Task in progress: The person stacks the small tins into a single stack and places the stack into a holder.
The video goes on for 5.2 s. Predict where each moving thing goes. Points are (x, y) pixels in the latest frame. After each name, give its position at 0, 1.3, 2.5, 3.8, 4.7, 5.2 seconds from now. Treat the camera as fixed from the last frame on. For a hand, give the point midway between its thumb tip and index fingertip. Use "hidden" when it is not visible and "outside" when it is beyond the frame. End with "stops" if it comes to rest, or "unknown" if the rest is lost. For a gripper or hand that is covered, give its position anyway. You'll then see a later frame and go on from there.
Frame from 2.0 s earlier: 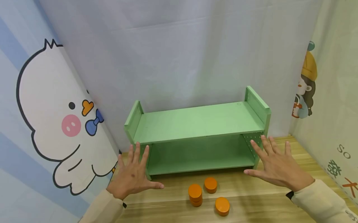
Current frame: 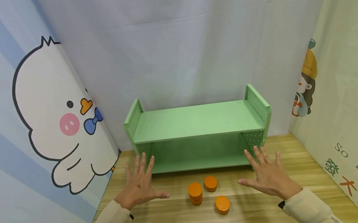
right hand: (236, 162) (233, 166) (231, 170) (225, 176) (224, 179) (223, 181)

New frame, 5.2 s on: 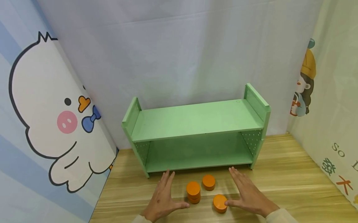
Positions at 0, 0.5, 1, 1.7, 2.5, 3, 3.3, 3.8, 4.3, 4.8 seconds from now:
left hand: (180, 182) (181, 182) (182, 182) (183, 183) (186, 183) (188, 184) stops
right hand: (222, 180) (220, 182) (219, 183) (218, 184) (217, 184) (217, 183) (217, 184) (216, 186) stops

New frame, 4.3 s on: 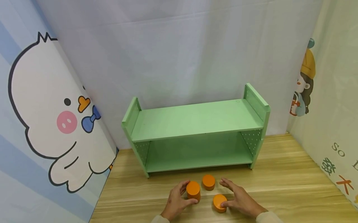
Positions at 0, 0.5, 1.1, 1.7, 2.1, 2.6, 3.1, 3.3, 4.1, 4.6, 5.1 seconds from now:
small round orange tin: (220, 203) (220, 203) (220, 203) (220, 203) (219, 201) (217, 199) (216, 195) (216, 194) (214, 188) (213, 185) (212, 184)
right hand: (216, 186) (216, 188) (215, 191) (214, 193) (214, 192) (212, 189) (212, 186) (211, 184) (209, 180) (208, 177) (207, 176)

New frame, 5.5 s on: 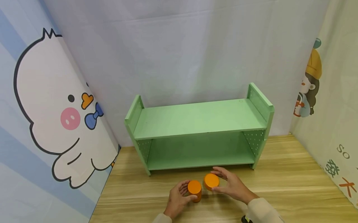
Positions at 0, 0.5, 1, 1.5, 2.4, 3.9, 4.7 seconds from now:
small round orange tin: (212, 182) (210, 182) (208, 182) (206, 182) (202, 183) (196, 184) (194, 183)
right hand: (207, 174) (206, 174) (203, 174) (202, 174) (198, 175) (192, 176) (191, 175)

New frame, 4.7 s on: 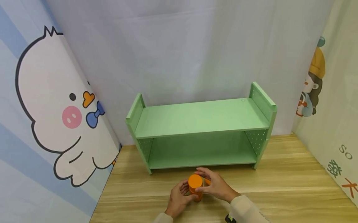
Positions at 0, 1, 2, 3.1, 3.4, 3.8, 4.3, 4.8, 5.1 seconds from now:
right hand: (192, 175) (195, 174) (205, 172) (207, 172) stops

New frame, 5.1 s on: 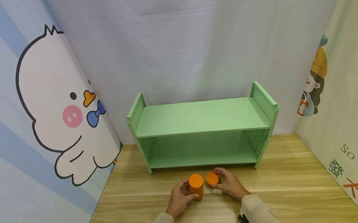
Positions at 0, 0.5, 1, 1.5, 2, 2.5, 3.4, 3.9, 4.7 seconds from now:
small round orange tin: (212, 180) (212, 180) (212, 180) (212, 180) (211, 178) (211, 176) (209, 174) (208, 172) (207, 169)
right hand: (209, 173) (209, 173) (209, 172) (208, 172) (208, 170) (208, 169) (206, 167) (205, 165) (205, 163)

